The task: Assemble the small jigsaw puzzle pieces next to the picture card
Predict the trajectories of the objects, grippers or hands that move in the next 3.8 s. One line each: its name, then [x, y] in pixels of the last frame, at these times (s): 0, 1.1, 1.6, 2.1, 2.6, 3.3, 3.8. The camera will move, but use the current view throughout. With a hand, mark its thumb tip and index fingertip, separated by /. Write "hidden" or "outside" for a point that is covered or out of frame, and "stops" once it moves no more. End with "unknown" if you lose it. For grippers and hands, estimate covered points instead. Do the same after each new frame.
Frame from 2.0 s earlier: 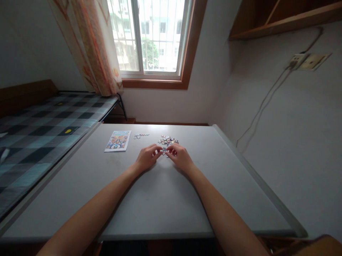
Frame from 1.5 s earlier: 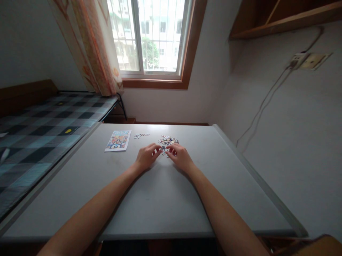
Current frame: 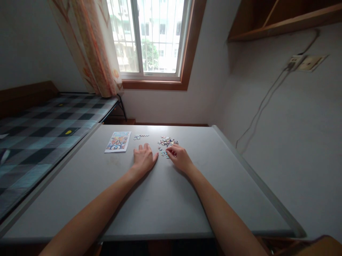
left hand: [158, 153]/[150, 150] [154, 148]/[144, 140] [153, 147]/[143, 139] [153, 147]/[144, 139] [153, 147]/[144, 139] [152, 147]/[147, 137] [161, 156]/[163, 152]

